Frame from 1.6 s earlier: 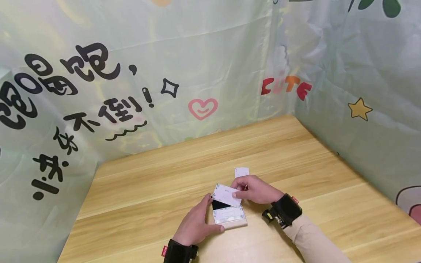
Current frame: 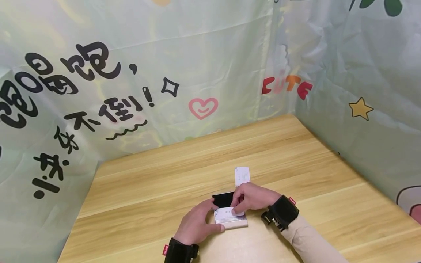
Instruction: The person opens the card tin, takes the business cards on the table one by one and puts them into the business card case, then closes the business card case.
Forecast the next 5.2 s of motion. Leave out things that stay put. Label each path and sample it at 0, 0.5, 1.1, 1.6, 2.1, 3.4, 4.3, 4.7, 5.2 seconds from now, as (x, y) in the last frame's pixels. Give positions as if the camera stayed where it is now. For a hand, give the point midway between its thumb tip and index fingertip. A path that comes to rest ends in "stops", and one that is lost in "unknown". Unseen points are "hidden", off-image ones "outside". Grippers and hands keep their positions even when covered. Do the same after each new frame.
white business card: (243, 176) (243, 176) (248, 174) (245, 173) (240, 178) (229, 209) (231, 210) (230, 214) (232, 216)
right hand: (237, 213) (236, 200) (255, 181) (254, 177) (247, 179) (236, 207) (238, 209) (238, 211) (243, 215)

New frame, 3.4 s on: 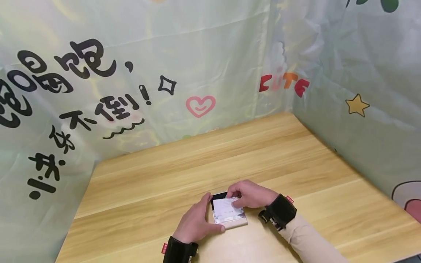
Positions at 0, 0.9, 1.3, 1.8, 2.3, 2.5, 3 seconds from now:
white business card: (228, 207) (228, 208) (228, 211) (230, 214) (230, 216) (228, 214) (225, 213)
left hand: (220, 211) (222, 211) (225, 217) (226, 222) (225, 220) (223, 212) (222, 206)
right hand: (234, 205) (236, 206) (237, 208) (241, 212) (234, 208) (231, 203) (230, 205)

